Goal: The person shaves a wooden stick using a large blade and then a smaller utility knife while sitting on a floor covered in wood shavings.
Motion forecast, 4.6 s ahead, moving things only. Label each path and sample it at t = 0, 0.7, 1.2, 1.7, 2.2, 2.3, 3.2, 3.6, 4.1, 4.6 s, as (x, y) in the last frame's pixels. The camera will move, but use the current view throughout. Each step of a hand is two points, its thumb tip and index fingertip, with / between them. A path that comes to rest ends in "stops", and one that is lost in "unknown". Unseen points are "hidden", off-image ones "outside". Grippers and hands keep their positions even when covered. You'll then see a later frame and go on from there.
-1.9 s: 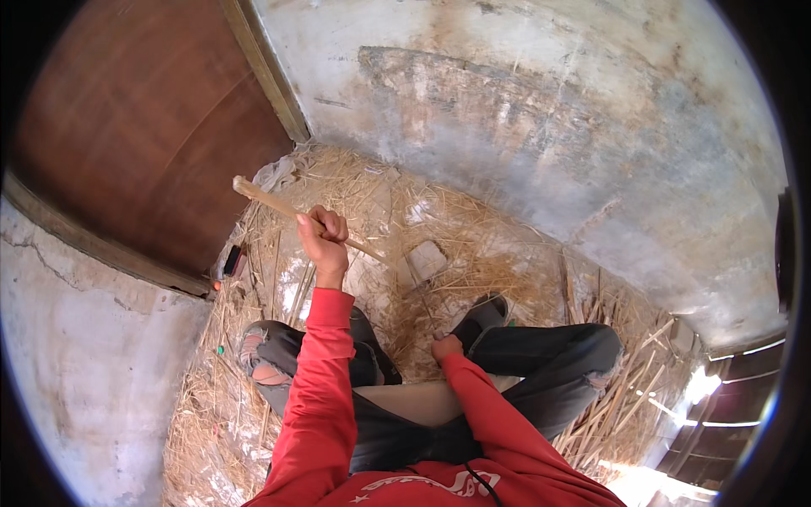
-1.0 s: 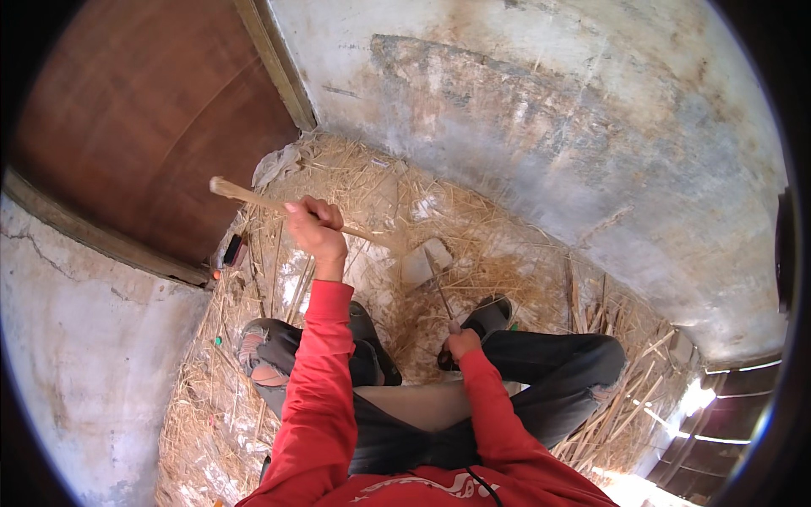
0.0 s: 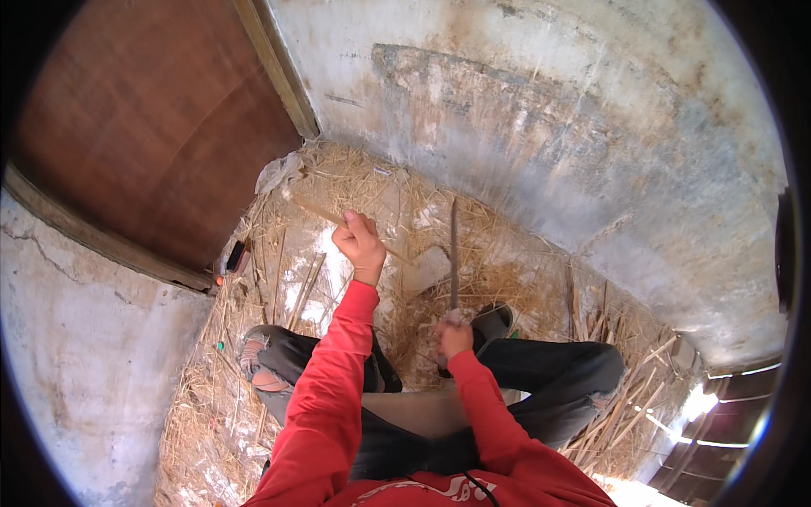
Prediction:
long pale wooden stick: (360, 233) (364, 224) (351, 236) (362, 232) (374, 218) (371, 224) (384, 214) (387, 219) (377, 217) (377, 218)
machete with wooden handle: (454, 273) (476, 249) (456, 261) (452, 267) (441, 292) (455, 254) (458, 299) (452, 284) (455, 283) (451, 297)
left hand: (348, 210)/(362, 238) (359, 195)/(371, 224) (334, 205)/(347, 230) (345, 203)/(357, 234) (368, 193)/(379, 220) (365, 189)/(377, 216) (382, 188)/(393, 215) (382, 185)/(393, 213) (370, 185)/(382, 209) (372, 187)/(383, 210)
right hand: (439, 322)/(439, 329) (449, 309)/(451, 317) (434, 319)/(438, 321) (433, 328)/(438, 330) (431, 342)/(435, 349) (430, 324)/(433, 330) (447, 338)/(439, 346) (429, 337)/(430, 340) (435, 333)/(432, 342) (433, 345)/(435, 351)

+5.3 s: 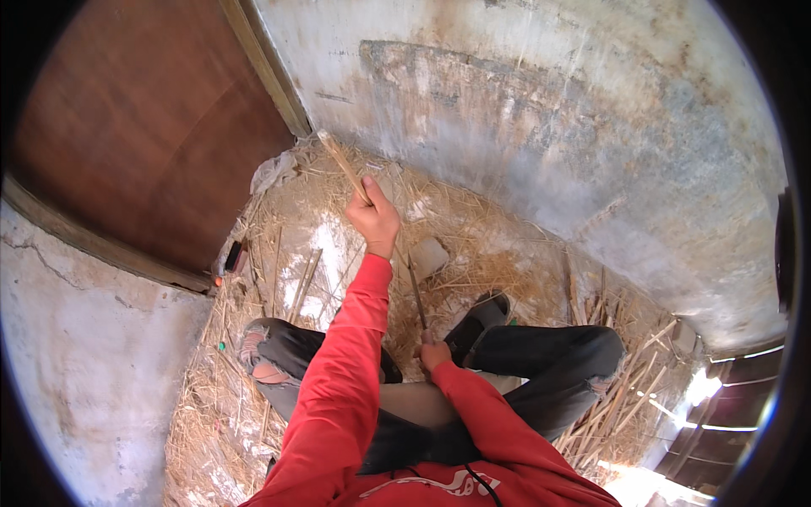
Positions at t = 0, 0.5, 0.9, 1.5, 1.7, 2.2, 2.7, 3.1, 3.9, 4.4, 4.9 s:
long pale wooden stick: (375, 210) (363, 213) (353, 220) (370, 212) (367, 211) (348, 223) (345, 214) (338, 220) (356, 213) stops
machete with wooden handle: (419, 305) (425, 295) (418, 304) (428, 286) (449, 260) (433, 302) (426, 283) (443, 232) (426, 303) (420, 301) (446, 259)
left hand: (369, 180)/(380, 202) (350, 182)/(365, 205) (338, 184)/(354, 208) (362, 183)/(374, 208) (358, 180)/(372, 204) (327, 191)/(344, 220) (329, 183)/(346, 209) (315, 190)/(337, 212) (333, 180)/(352, 195) (333, 178)/(347, 190) (340, 181)/(355, 192)
right hand: (418, 349)/(419, 358) (424, 342)/(425, 346) (424, 351)/(425, 357) (428, 337)/(426, 343) (429, 324)/(426, 331) (431, 341)/(431, 352) (426, 337)/(427, 344) (424, 302)/(425, 312) (430, 333)/(430, 342) (421, 328)/(419, 339) (423, 324)/(424, 324)

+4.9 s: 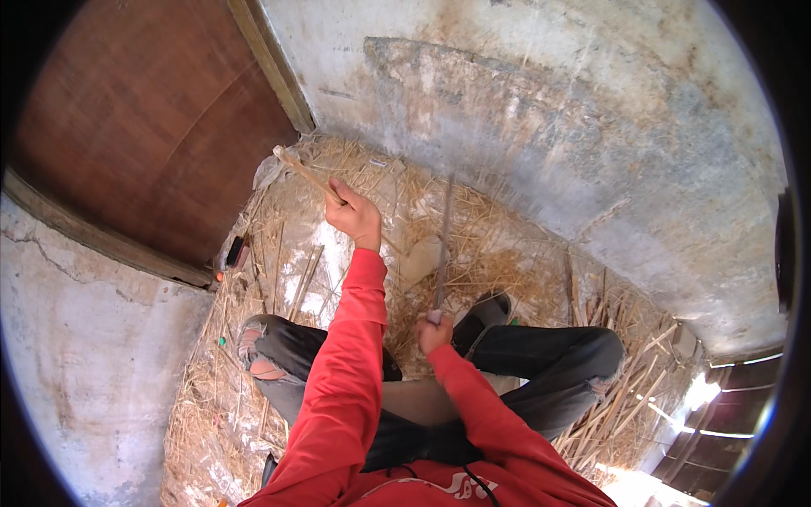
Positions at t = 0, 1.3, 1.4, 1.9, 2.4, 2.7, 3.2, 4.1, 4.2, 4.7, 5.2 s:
long pale wooden stick: (352, 213) (285, 293) (285, 300) (276, 353) (277, 344) (274, 349) (272, 352) (270, 358) (269, 358) (273, 366) (287, 280)
machete with wooden handle: (444, 257) (482, 229) (481, 219) (492, 212) (460, 202) (448, 196) (510, 207) (478, 209) (478, 209) (484, 216) (453, 260)
left hand: (335, 178)/(351, 189) (170, 301)/(203, 308) (158, 310)/(190, 319) (125, 385)/(150, 395) (129, 381)/(154, 393) (128, 382)/(153, 394) (124, 396)/(149, 407) (125, 399)/(154, 410) (125, 400)/(155, 410) (119, 405)/(149, 416) (200, 281)/(238, 290)
right hand: (420, 323)/(421, 323) (449, 275)/(445, 281) (452, 269)/(448, 275) (450, 275)/(452, 282) (433, 287)/(435, 283) (420, 288)/(430, 285) (456, 270)/(457, 274) (423, 290)/(438, 282) (423, 290)/(438, 282) (441, 283)/(449, 286) (437, 307)/(439, 312)

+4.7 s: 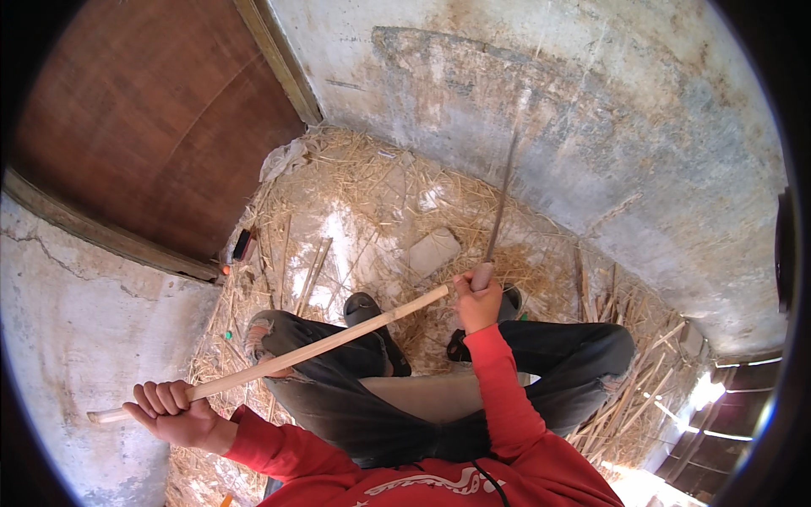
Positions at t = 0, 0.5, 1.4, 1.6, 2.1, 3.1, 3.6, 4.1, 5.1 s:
long pale wooden stick: (283, 361) (299, 273) (372, 211) (374, 209) (375, 205) (394, 192) (396, 192) (383, 194) (375, 199)
machete with wooden handle: (501, 209) (468, 253) (430, 282) (432, 277) (436, 272) (452, 240) (440, 295) (493, 237) (531, 208)
left hand: (124, 402)/(154, 413) (208, 274)/(248, 283) (348, 181)/(363, 212) (345, 180)/(362, 211) (364, 175)/(375, 201) (398, 165)/(399, 196) (401, 160)/(405, 190) (389, 158)/(398, 167) (376, 167)/(386, 170)
right hand: (456, 276)/(463, 280) (451, 301)/(453, 306) (431, 322)/(431, 333) (434, 318)/(434, 331) (439, 313)/(439, 329) (449, 282)/(449, 298) (440, 321)/(438, 329) (449, 303)/(450, 311) (466, 281)/(470, 291)

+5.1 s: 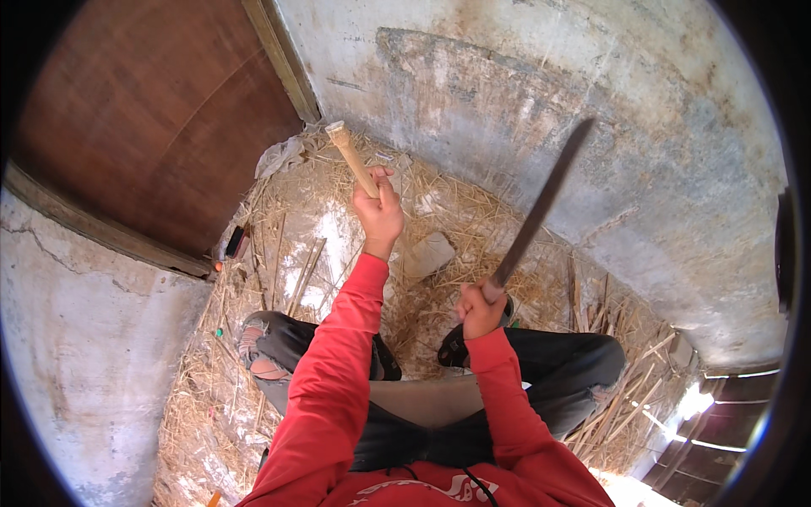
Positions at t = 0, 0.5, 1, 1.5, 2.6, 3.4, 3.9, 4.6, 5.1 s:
long pale wooden stick: (379, 203) (387, 200) (376, 206) (386, 199) (360, 218) (362, 221) (327, 265) (343, 278) (332, 269)
machete with wooden handle: (533, 219) (510, 216) (520, 218) (499, 226) (430, 305) (434, 308) (543, 235) (574, 182) (602, 200)
left hand: (382, 170)/(391, 174) (387, 170)/(397, 175) (375, 171)/(386, 179) (386, 168)/(400, 173) (352, 182)/(368, 187) (342, 187)/(359, 193) (217, 265)/(234, 260) (197, 292)/(209, 289) (185, 299)/(196, 295)
right hand: (464, 289)/(468, 299) (459, 295)/(456, 305) (473, 290)/(472, 295) (459, 303)/(461, 309) (428, 341)/(431, 343) (431, 341)/(433, 351) (481, 267)/(476, 274) (504, 228)/(517, 249) (521, 227)/(531, 244)

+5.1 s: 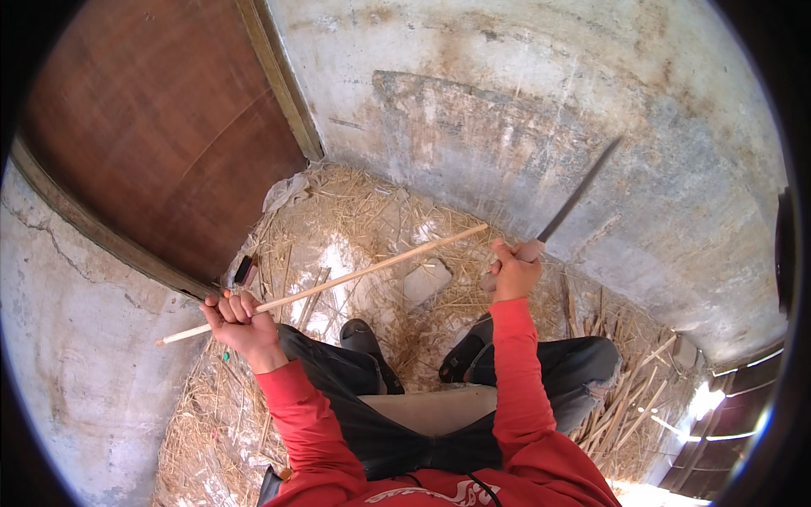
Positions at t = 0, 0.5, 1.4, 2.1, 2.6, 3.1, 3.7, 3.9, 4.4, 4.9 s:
long pale wooden stick: (332, 283) (407, 246) (395, 230) (402, 226) (393, 224) (387, 224) (372, 226) (364, 222) (372, 231) (384, 228)
machete with wooden handle: (569, 204) (596, 193) (485, 171) (428, 261) (448, 300) (476, 268) (468, 284) (461, 264) (554, 203) (538, 210)
left hand: (199, 307)/(210, 302) (314, 270)/(337, 273) (385, 187)/(382, 160) (386, 166)/(389, 148) (377, 164)/(380, 147) (363, 166)/(365, 150) (340, 169)/(344, 159) (325, 157)/(335, 146) (324, 146)/(316, 139) (339, 140)/(331, 135)
right hand: (498, 237)/(509, 252) (525, 205)/(535, 224) (445, 280)/(464, 292) (460, 330)/(437, 364) (476, 340)/(452, 376) (499, 334)/(466, 369) (476, 337)/(455, 365) (472, 328)/(449, 357) (524, 313)/(485, 339) (497, 324)/(468, 362)

